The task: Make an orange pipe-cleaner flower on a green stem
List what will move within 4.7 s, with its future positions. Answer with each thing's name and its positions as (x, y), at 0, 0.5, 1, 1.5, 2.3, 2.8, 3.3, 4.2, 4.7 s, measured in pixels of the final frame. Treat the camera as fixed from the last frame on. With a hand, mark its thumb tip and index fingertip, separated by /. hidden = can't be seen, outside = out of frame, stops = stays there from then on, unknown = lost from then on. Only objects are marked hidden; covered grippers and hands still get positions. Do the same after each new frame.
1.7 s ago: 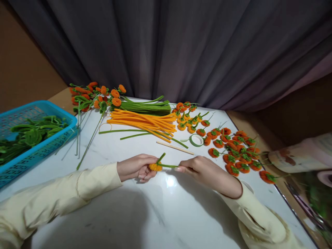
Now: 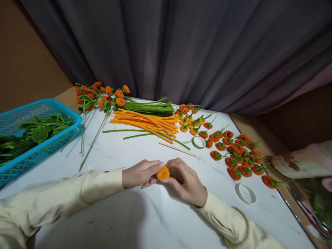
orange pipe-cleaner flower with green stem: (163, 174) (164, 173) (163, 171) (160, 172) (162, 181) (167, 182) (167, 177) stops
left hand: (166, 163)/(158, 176) (164, 164)/(157, 176) (164, 171)/(159, 175) (159, 177)/(155, 177) (167, 192)/(167, 178) (164, 196)/(167, 179) (168, 178)/(164, 173) (169, 173)/(165, 175) (169, 176)/(163, 175)
right hand: (166, 178)/(167, 169) (169, 178)/(166, 171) (167, 176)/(165, 171) (167, 178)/(160, 175) (167, 183)/(162, 184) (167, 187)/(170, 185) (168, 182)/(168, 176) (169, 180)/(167, 177) (168, 183)/(166, 177)

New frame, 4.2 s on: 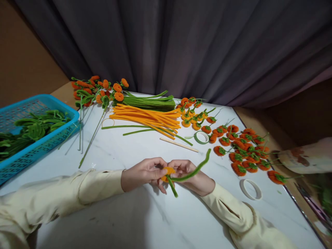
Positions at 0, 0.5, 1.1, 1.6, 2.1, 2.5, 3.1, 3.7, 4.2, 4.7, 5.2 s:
orange pipe-cleaner flower with green stem: (168, 173) (167, 173) (166, 169) (167, 184) (166, 179) (165, 181) (138, 242) outside outside outside outside
left hand: (171, 169)/(167, 172) (171, 173)/(165, 172) (169, 166)/(167, 168) (167, 182)/(166, 179) (163, 187)/(164, 173) (167, 189)/(162, 171) (132, 248)/(151, 233) outside outside outside outside
right hand: (171, 177)/(169, 174) (170, 180)/(168, 174) (172, 172)/(169, 171) (173, 196)/(174, 189) (188, 230)/(181, 226) (180, 239)/(171, 233) outside outside outside outside outside

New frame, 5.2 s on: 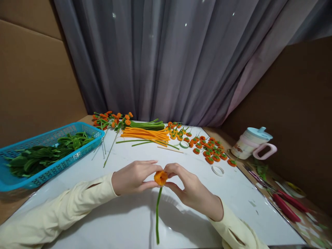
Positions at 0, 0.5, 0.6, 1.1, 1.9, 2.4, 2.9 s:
orange pipe-cleaner flower with green stem: (161, 178) (156, 158) (154, 158) (155, 170) (154, 176) (156, 173) (156, 169)
left hand: (160, 185)/(165, 174) (157, 162)/(159, 157) (154, 158)/(157, 159) (158, 166)/(156, 172) (159, 170)/(153, 176) (159, 168)/(158, 169) (157, 166)/(156, 164)
right hand: (167, 183)/(164, 174) (163, 168)/(161, 156) (162, 168)/(160, 157) (160, 172)/(161, 175) (162, 176)/(156, 169) (161, 172)/(157, 171) (166, 167)/(159, 167)

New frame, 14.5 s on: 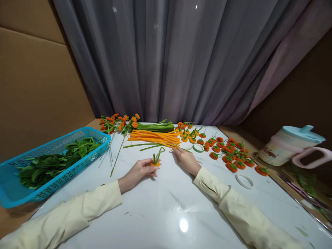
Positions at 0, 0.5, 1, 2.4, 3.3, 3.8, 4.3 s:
orange pipe-cleaner flower with green stem: (156, 163) (160, 168) (159, 169) (160, 170) (160, 169) (160, 167) (162, 166)
thin wooden skewer: (171, 152) (171, 152) (171, 153) (164, 170) (161, 166) stops
left hand: (160, 167)/(161, 164) (161, 172)/(163, 167) (161, 174)/(161, 166) (159, 169)/(160, 164) (159, 166)/(163, 161) (155, 164)/(161, 163) (158, 163)/(165, 161)
right hand: (177, 154)/(173, 150) (177, 154)/(172, 149) (177, 154)/(173, 148) (171, 175)/(161, 176) (172, 176)/(154, 163) (166, 168)/(155, 165) (168, 168)/(158, 168)

